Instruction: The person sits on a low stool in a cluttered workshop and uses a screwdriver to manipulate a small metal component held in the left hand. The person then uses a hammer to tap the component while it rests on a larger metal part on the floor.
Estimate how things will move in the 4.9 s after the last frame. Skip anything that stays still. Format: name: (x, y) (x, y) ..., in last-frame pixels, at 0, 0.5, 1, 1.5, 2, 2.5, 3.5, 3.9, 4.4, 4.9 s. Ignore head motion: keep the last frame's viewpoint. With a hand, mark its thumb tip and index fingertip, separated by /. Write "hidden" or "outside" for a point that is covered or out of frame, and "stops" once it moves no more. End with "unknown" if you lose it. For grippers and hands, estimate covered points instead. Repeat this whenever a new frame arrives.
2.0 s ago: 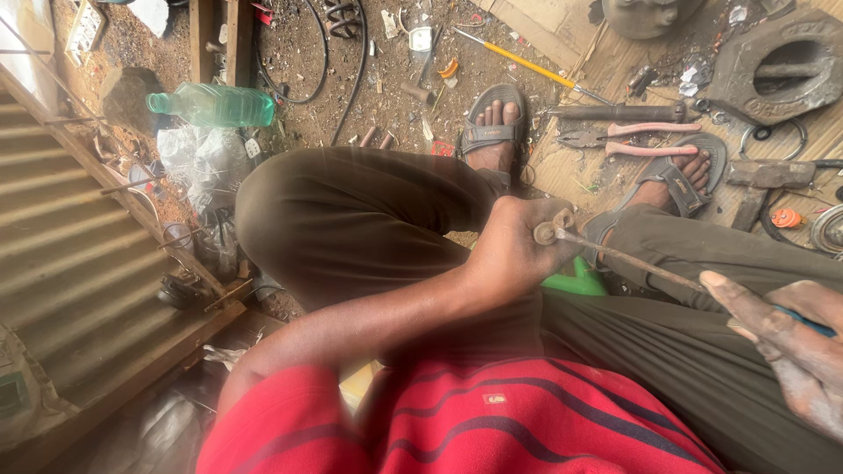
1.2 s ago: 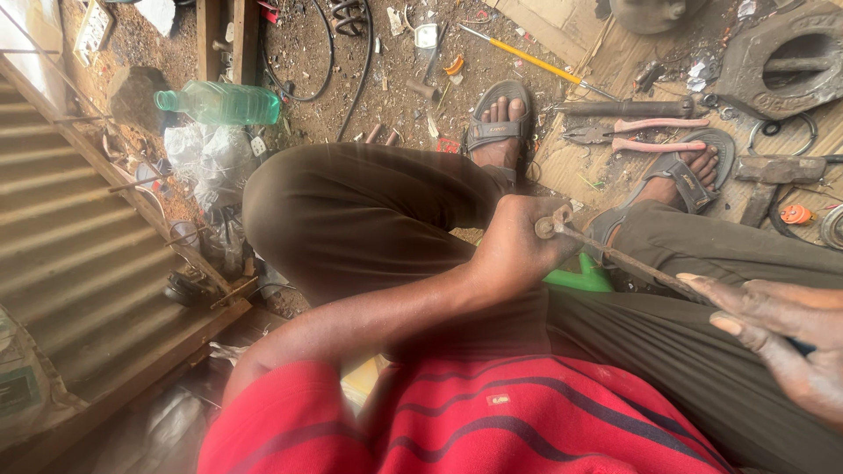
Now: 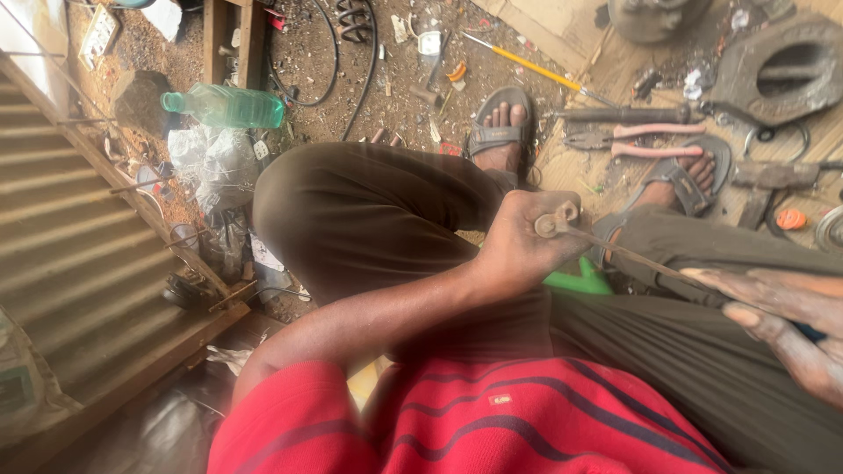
blue-handled screwdriver: (693, 284) (706, 293) (699, 289) (690, 292) (678, 293) (673, 287) (694, 295) (697, 299) (693, 297) (675, 308)
small brass valve component: (555, 221) (554, 218) (560, 219) (562, 222) (561, 216) (552, 214) (561, 227) (557, 248) stops
left hand: (588, 236)/(576, 241) (589, 222)/(561, 234) (585, 233)/(580, 233) (582, 228)/(572, 218) (584, 214)/(563, 217) (581, 213)/(561, 219) (598, 249)/(572, 233) (608, 279)/(563, 261) (607, 277)/(566, 262) (601, 286)/(564, 257)
right hand: (744, 313)/(719, 279) (749, 323)/(732, 283) (747, 327)/(718, 282) (741, 326)/(721, 292) (725, 325)/(702, 295) (718, 328)/(695, 278) (731, 328)/(700, 284) (745, 338)/(708, 295) (760, 336)/(712, 300) (734, 340)/(701, 304)

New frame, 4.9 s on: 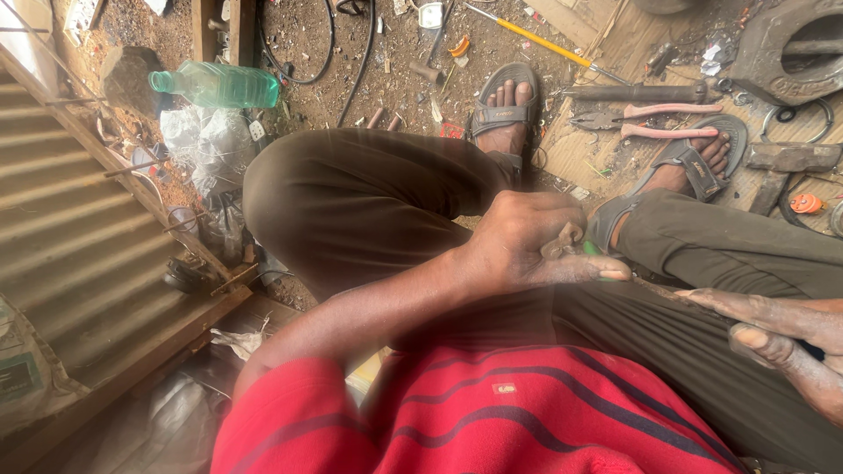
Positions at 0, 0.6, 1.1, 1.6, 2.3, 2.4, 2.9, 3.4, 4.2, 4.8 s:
blue-handled screwdriver: (678, 298) (682, 296) (679, 317) (692, 295) (685, 300) (682, 304) (684, 300) (682, 298) (690, 298) (689, 304)
small brass valve component: (562, 242) (561, 242) (565, 246) (573, 252) (576, 249) (576, 250) (578, 252) (580, 252) (587, 265) (590, 264)
left hand: (606, 277)/(567, 246) (604, 277)/(573, 240) (606, 282)/(567, 251) (616, 287)/(577, 252) (611, 281)/(582, 258) (609, 283)/(589, 259) (617, 286)/(564, 264) (617, 283)/(560, 269) (620, 301)/(564, 277) (623, 305)/(576, 271)
right hand: (738, 332)/(705, 295) (733, 336)/(713, 295) (730, 343)/(690, 319) (709, 312)/(700, 285) (678, 317)/(686, 301) (674, 319)/(679, 305) (688, 314)/(697, 297) (690, 320)/(683, 321) (687, 319)/(684, 298) (690, 323)/(679, 312)

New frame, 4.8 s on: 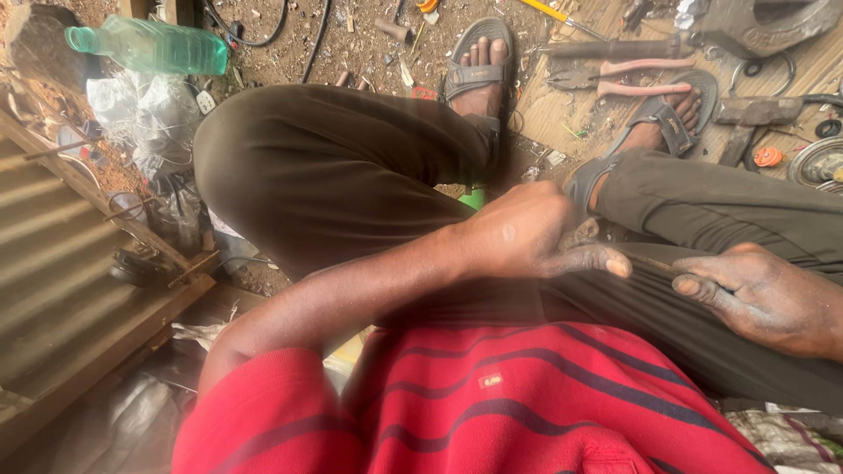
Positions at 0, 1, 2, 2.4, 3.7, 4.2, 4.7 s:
blue-handled screwdriver: (672, 270) (685, 250) (688, 249) (682, 252) (695, 198) (708, 201) (702, 217)
small brass valve component: (580, 234) (576, 231) (574, 223) (568, 224) (640, 230) (651, 222) (657, 219)
left hand: (616, 274)/(565, 243) (610, 266)/(582, 244) (611, 264)/(577, 213) (617, 230)/(578, 218) (640, 252)/(648, 222) (636, 239)/(653, 207) (629, 238)/(658, 204)
right hand: (674, 289)/(661, 278) (686, 271)/(692, 248) (684, 270)/(699, 254) (676, 270)/(704, 269) (671, 257)/(676, 213) (682, 251)/(694, 210) (678, 248)/(694, 211)

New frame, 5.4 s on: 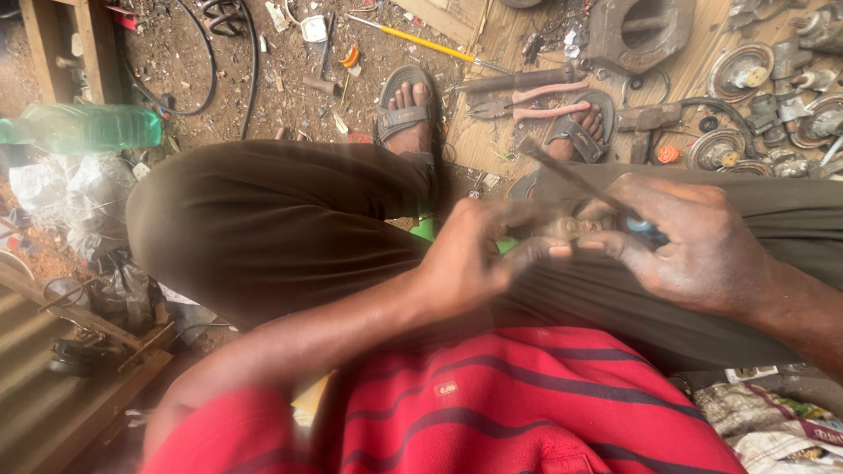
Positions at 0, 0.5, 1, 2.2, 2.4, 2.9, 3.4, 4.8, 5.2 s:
blue-handled screwdriver: (601, 195) (626, 196) (610, 203) (608, 199) (585, 216) (635, 224) (602, 210) (617, 209) (630, 187)
small brass valve component: (569, 229) (508, 161) (493, 149) (495, 161) (481, 160) (470, 160) (570, 232) (585, 236) (570, 220)
left hand: (551, 250)/(557, 212) (490, 177)/(516, 160) (476, 167)/(506, 139) (491, 180)/(503, 142) (485, 179)/(484, 131) (493, 184)/(472, 126) (559, 256)/(568, 213) (582, 258)/(576, 229) (577, 240)/(565, 210)
right hand: (591, 248)/(595, 204) (641, 233)/(635, 179) (646, 248)/(623, 198) (658, 237)/(618, 188) (608, 249)/(591, 214) (623, 245)/(619, 218) (591, 258)/(597, 211) (602, 259)/(609, 202) (597, 241)/(613, 204)

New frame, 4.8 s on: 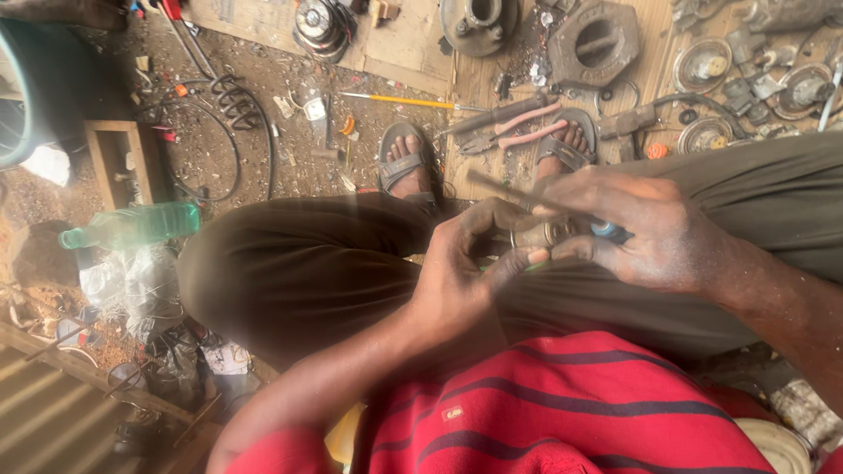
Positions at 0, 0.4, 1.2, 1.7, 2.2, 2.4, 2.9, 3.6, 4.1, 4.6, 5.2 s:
blue-handled screwdriver: (560, 208) (568, 188) (603, 195) (610, 167) (584, 186) (590, 183) (583, 200) (579, 208) (556, 236) (606, 159) (643, 102)
small brass valve component: (540, 236) (525, 226) (534, 239) (533, 232) (533, 231) (533, 235) (535, 242) (535, 249) (531, 249) (527, 179) (590, 52)
left hand: (541, 255)/(532, 232) (532, 240)/(517, 218) (530, 257)/(530, 240) (529, 249)/(526, 223) (529, 248)/(523, 222) (538, 253)/(529, 221) (539, 260)/(524, 230) (540, 271)/(523, 245) (536, 268)/(523, 248) (530, 190)/(528, 180) (588, 63)/(589, 46)
right hand: (561, 253)/(550, 203) (555, 240)/(558, 205) (573, 247)/(570, 221) (570, 242)/(572, 218) (560, 261)/(550, 214) (559, 253)/(553, 214) (564, 251)/(555, 216) (564, 249)/(563, 220) (560, 243)/(547, 216) (693, 127)/(701, 84) (660, 140)/(660, 116)

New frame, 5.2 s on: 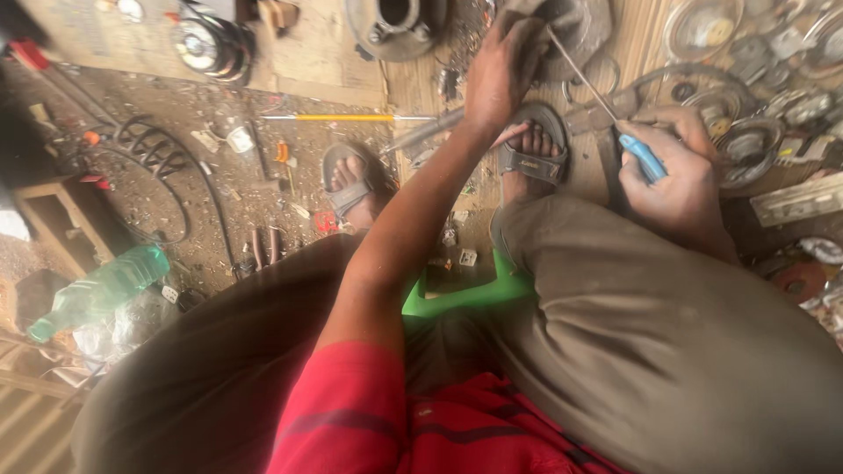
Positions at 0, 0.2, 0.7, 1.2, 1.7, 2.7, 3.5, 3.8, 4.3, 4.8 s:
blue-handled screwdriver: (609, 111) (614, 104) (605, 105) (589, 116) (586, 116) (621, 37) (633, 58) (607, 113) (610, 101) (589, 116)
small brass valve component: (541, 29) (549, 32) (544, 24) (543, 23) (544, 32) (591, 63) (542, 47) (506, 68) (513, 68) (499, 76)
left hand: (540, 44)/(540, 21) (544, 49)/(542, 21) (545, 43)/(539, 21) (544, 38)/(545, 22) (528, 67)/(526, 41) (584, 81)/(587, 50) (525, 33)/(556, 34) (492, 30)/(512, 67) (492, 30)/(517, 57) (484, 37)/(504, 70)
right hand: (632, 158)/(630, 131) (636, 151)/(632, 120) (624, 147)/(623, 122) (602, 142)/(590, 131) (599, 132)/(585, 124) (593, 80)/(612, 48) (637, 99)/(643, 81) (621, 137)/(623, 113) (625, 125)/(622, 104) (608, 132)/(605, 120)

